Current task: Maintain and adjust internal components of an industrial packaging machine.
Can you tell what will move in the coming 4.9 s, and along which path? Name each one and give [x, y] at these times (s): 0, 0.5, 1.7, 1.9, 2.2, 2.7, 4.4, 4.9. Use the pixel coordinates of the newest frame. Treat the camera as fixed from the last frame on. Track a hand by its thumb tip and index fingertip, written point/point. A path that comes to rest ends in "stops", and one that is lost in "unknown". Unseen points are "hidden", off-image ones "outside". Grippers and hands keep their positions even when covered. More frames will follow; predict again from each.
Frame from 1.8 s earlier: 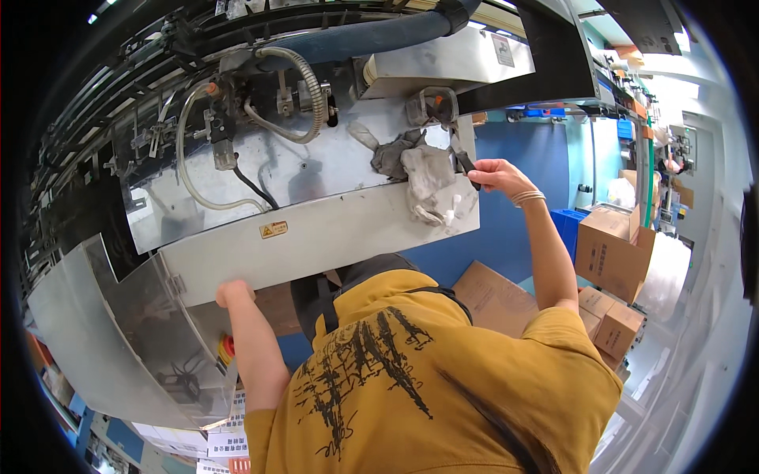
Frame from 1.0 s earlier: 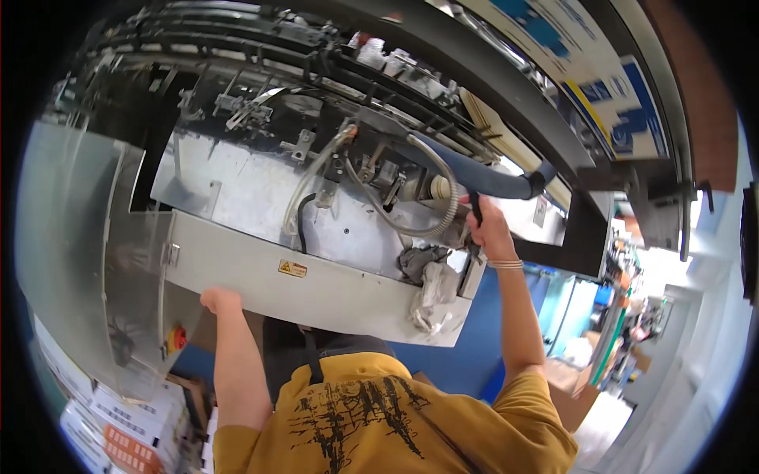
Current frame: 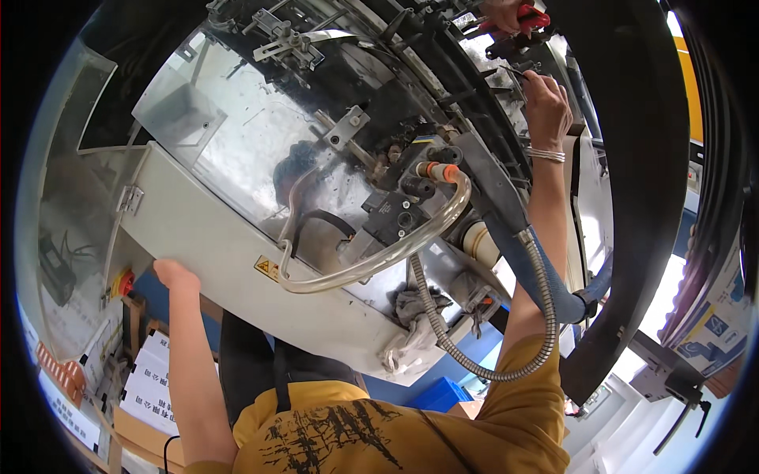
black-handled scraper blade: [517, 75] [514, 90] [527, 88] [536, 107] [519, 95] [517, 92] hidden hidden
right hand: [528, 84]/[528, 75] [531, 101]/[532, 94] [536, 97]/[537, 89] [543, 115]/[545, 109] [536, 110]/[537, 103] [528, 111]/[524, 99] [554, 169]/[562, 163] [541, 145]/[555, 137]

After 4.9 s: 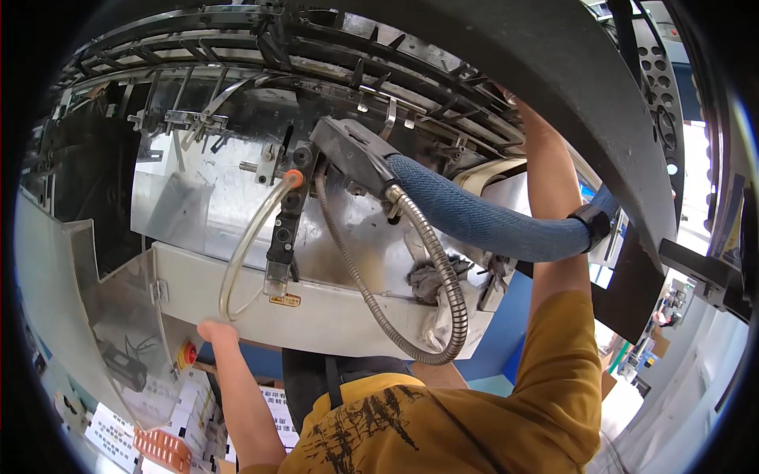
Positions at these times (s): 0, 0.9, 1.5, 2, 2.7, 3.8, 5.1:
black-handled scraper blade: hidden hidden [495, 126] [385, 80] [416, 80] [430, 122] [423, 300]
left hand: [203, 321]/[209, 314] [205, 318]/[212, 309] [207, 314]/[212, 305] [207, 315]/[216, 306] [208, 317]/[218, 309] [206, 316]/[216, 308] [338, 331]/[335, 332]
right hand: [487, 66]/[498, 50] [510, 88]/[516, 86] [488, 127]/[491, 114] [389, 83]/[382, 75] [435, 85]/[432, 79] [451, 117]/[449, 114] [440, 312]/[428, 304]

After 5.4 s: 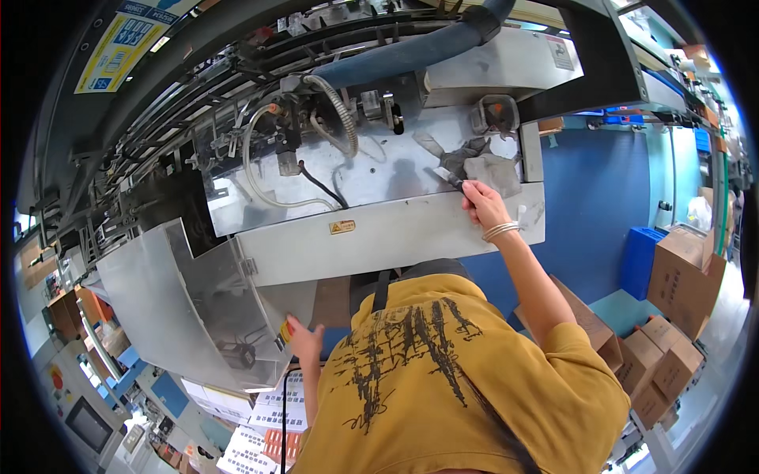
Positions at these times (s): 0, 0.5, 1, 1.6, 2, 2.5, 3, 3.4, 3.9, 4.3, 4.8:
black-handled scraper blade: [452, 179] [445, 187] [453, 193] [455, 193] [444, 150] hidden hidden hidden hidden hidden hidden
left hand: [303, 324]/[294, 315] [238, 161]/[237, 149] [321, 63]/[322, 65] [317, 56]/[318, 58] [303, 57]/[305, 59] [290, 58]/[291, 59] [288, 63]/[287, 62] [288, 61]/[285, 57] [287, 62]/[284, 54] [269, 85]/[269, 77] [211, 220]/[210, 213]
right hand: [466, 184]/[459, 187] [457, 189]/[451, 190] [463, 194]/[458, 193] [465, 193]/[460, 192] [458, 149]/[453, 145] [342, 41]/[348, 36] [339, 28]/[341, 17] unknown

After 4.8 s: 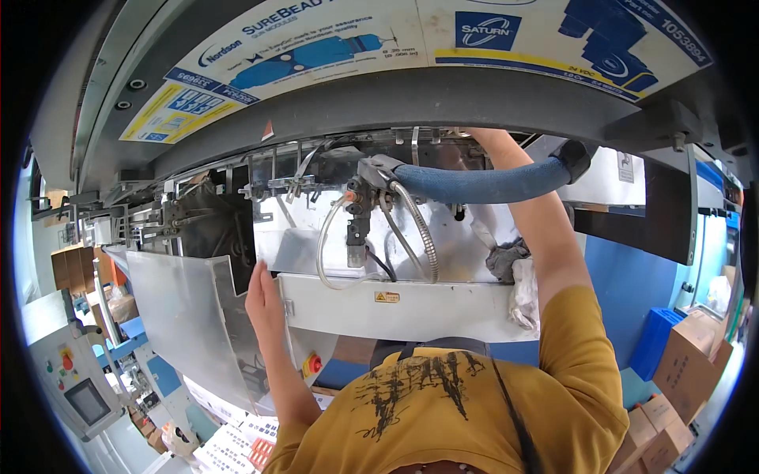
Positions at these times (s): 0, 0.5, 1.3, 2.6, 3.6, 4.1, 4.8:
black-handled scraper blade: hidden [491, 207] [486, 280] [485, 270] stops
light grey rag: [524, 276] [524, 276] [524, 276] [524, 276] [547, 263] stops
left hand: [264, 274]/[262, 262] [387, 311]/[390, 308] [415, 309]/[416, 313] [379, 321]/[382, 322] [371, 326]/[373, 329] [371, 327]/[372, 330] [365, 328]/[367, 332]
right hand: [436, 100]/[437, 84] [514, 211]/[502, 210] [489, 291]/[487, 281] [564, 290]/[569, 285] [551, 282]/[561, 280] [561, 275]/[566, 276] [551, 275]/[558, 273]

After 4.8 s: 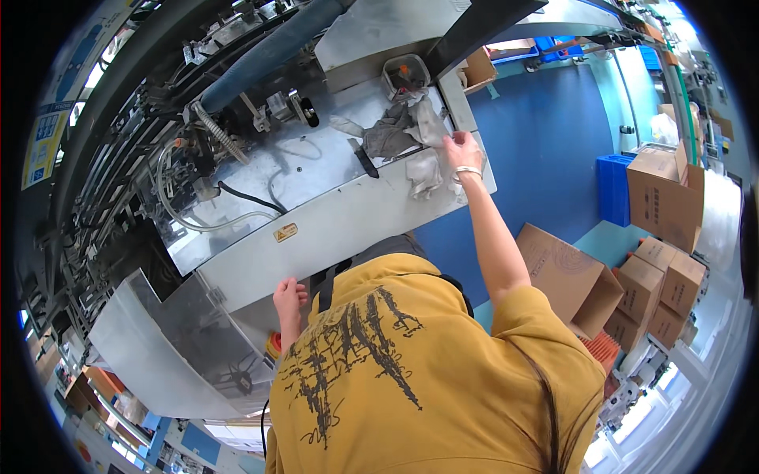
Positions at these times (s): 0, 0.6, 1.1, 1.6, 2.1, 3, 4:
light grey rag: [429, 123] [462, 115] [439, 149] [437, 146] [440, 152] [436, 137] [444, 122]
crumpled white rag: [423, 174] [423, 174] [423, 174] [423, 174] [410, 186] [434, 147] hidden
left hand: [292, 278]/[297, 281] [293, 280]/[298, 283] [290, 280]/[294, 283] [291, 283]/[294, 287] [295, 286]/[297, 289] [293, 288]/[296, 290] [264, 275]/[276, 267]
right hand: [443, 136]/[452, 133] [464, 141]/[469, 140] [448, 163]/[458, 161] [436, 156]/[456, 143] [416, 181]/[420, 176] [439, 155]/[445, 143] [448, 130]/[454, 129]

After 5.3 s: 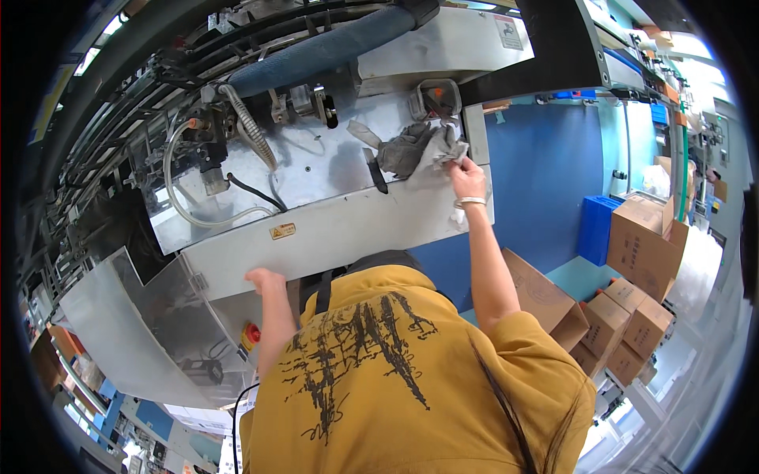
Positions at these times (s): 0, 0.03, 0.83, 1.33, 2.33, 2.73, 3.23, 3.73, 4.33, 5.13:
light grey rag: [442, 147] [447, 148] [446, 136] [453, 136] [453, 136] [453, 136] hidden hidden hidden hidden
dark grey rag: [403, 152] [403, 152] [403, 152] [393, 152] [394, 143] [430, 155] [357, 89] [290, 29] [245, 60] [276, 42]
right hand: [444, 165]/[450, 166] [450, 167]/[454, 169] [462, 158]/[470, 151] [403, 154]/[407, 140] [403, 155]/[406, 146] [441, 155]/[433, 147] [363, 80]/[362, 79] [302, 30]/[301, 18] [262, 52]/[264, 50] [288, 37]/[299, 34]

